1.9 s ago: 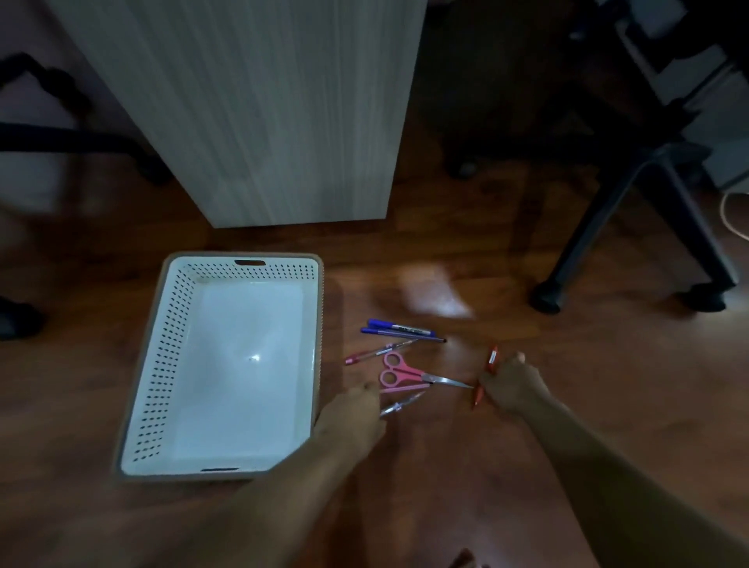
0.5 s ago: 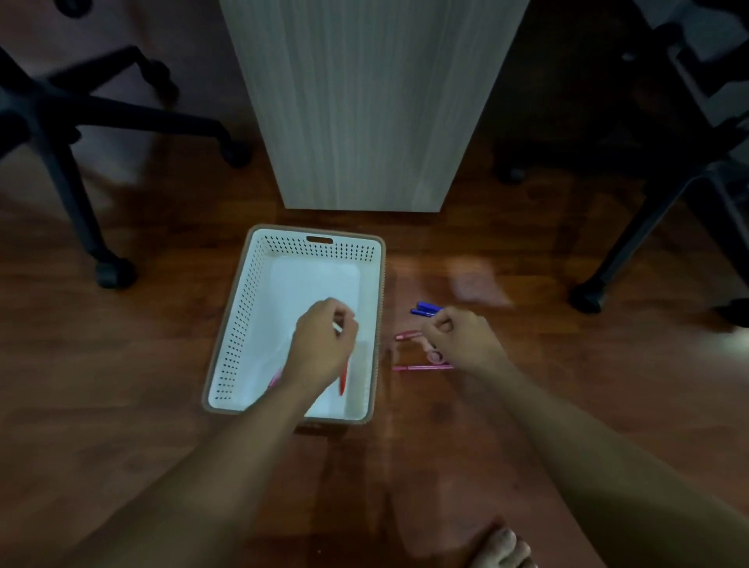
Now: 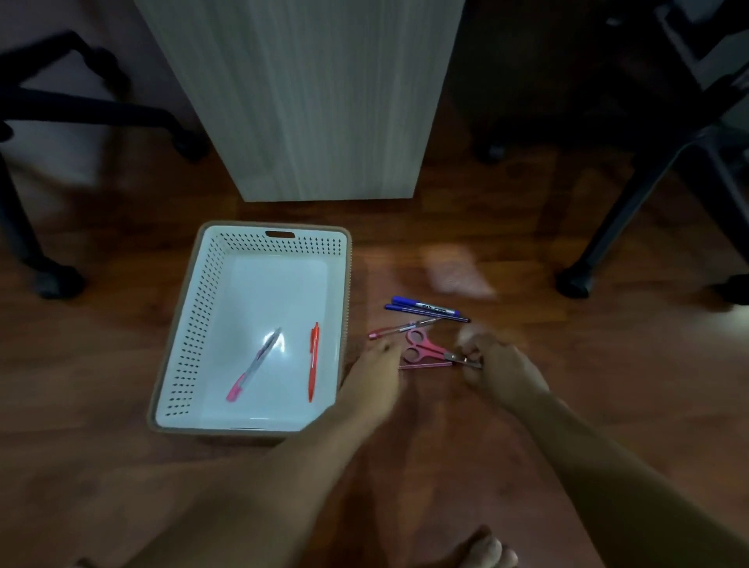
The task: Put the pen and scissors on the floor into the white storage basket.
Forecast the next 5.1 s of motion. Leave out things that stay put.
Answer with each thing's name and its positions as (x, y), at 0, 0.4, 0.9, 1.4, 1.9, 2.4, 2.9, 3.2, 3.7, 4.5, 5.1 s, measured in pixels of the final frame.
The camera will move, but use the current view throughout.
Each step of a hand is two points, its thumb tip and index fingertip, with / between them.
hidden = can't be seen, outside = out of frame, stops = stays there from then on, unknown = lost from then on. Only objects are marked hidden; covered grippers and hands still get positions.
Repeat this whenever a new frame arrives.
white storage basket: (255, 327) (255, 327) (255, 327) (255, 327) (255, 327) (255, 327) (255, 327) (255, 327) (255, 327) (319, 343) (319, 342)
pink-handled scissors: (438, 353) (452, 355) (421, 309) (314, 357) (321, 354) stops
slim solid pink pen: (425, 365) (425, 370) (356, 293) (280, 352) (280, 368) stops
clear pen with dark pink cap: (403, 328) (403, 328) (403, 328) (403, 328) (403, 328) (418, 341) (416, 311) (312, 324) (315, 330) stops
slim blue pen: (426, 313) (426, 313) (426, 313) (426, 313) (426, 313) (430, 321) (445, 316) (372, 306) (342, 307) stops
white marker with blue cap: (425, 306) (425, 306) (425, 306) (425, 306) (425, 306) (425, 306) (425, 306) (425, 306) (425, 306) (434, 277) (327, 339)
left hand: (395, 368)/(403, 348) (390, 374)/(401, 356) (351, 310)/(350, 305) (278, 334)/(281, 351) (380, 302)/(383, 305) (390, 349)/(394, 334) (413, 323)/(403, 328) (307, 323)/(302, 334) (259, 288)/(268, 282) (243, 337)/(218, 305) (244, 340)/(221, 310)
right hand: (466, 373)/(464, 358) (478, 386)/(476, 380) (408, 341)/(412, 343) (335, 358)/(344, 377) (454, 314)/(457, 309) (463, 338)/(465, 331) (467, 357)/(472, 350) (382, 358)/(393, 354) (383, 317)/(392, 323) (432, 298)/(443, 290) (332, 361)/(341, 342)

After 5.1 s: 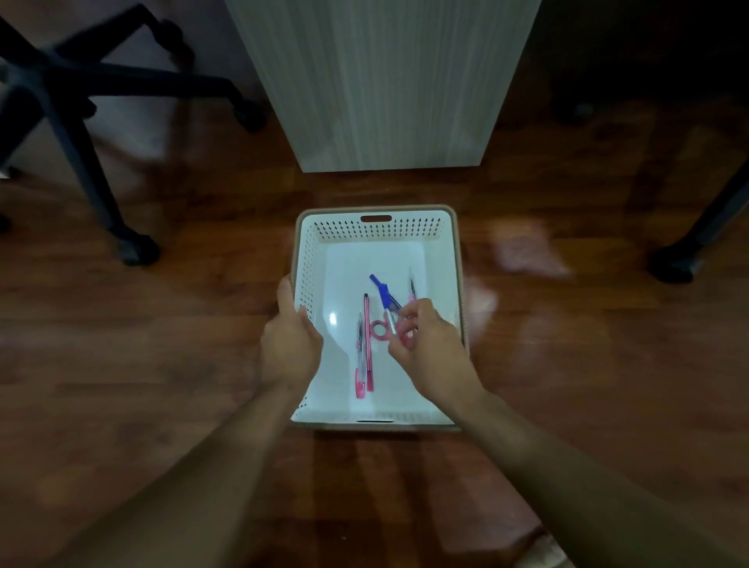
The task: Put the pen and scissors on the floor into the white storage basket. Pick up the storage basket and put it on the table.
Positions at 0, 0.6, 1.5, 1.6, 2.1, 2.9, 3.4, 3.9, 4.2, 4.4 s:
white storage basket: (378, 316) (379, 318) (300, 85) hidden hidden hidden hidden hidden hidden hidden
white marker with blue cap: (390, 314) (418, 183) stops
left hand: (304, 311)/(283, 280) (304, 304)/(288, 279) outside/(19, 80) unknown
right hand: (392, 336)/(402, 318) (450, 307)/(435, 284) (707, 11)/outside unknown

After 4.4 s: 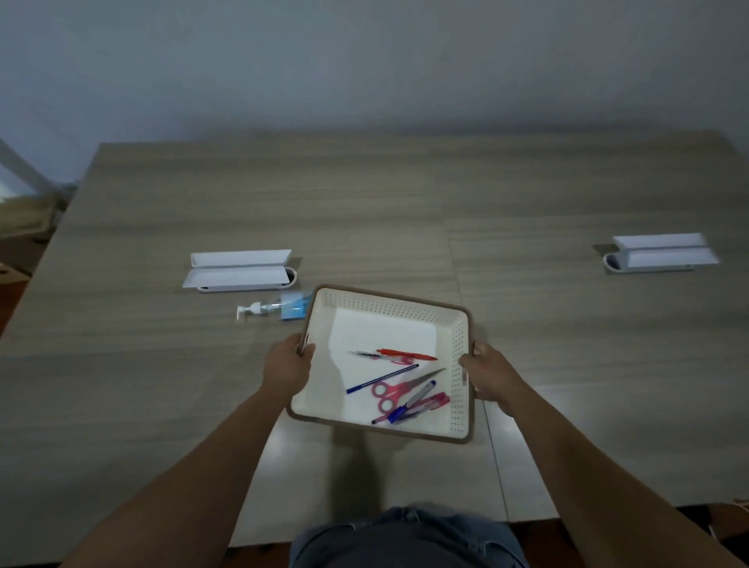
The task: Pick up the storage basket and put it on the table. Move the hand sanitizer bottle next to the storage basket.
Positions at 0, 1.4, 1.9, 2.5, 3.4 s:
white storage basket: (385, 363) (417, 312) stops
blue hand sanitizer pump bottle: (284, 307) (284, 307) (287, 305) (301, 296) (328, 288)
left hand: (311, 343)/(310, 345) (289, 323)/(295, 321) (261, 299)/(272, 302) (287, 281)/(285, 280) (348, 316)/(337, 326)
right hand: (462, 358)/(453, 352) (403, 278)/(407, 262) (308, 310)/(309, 286) (325, 316)/(326, 295) (458, 329)/(469, 323)

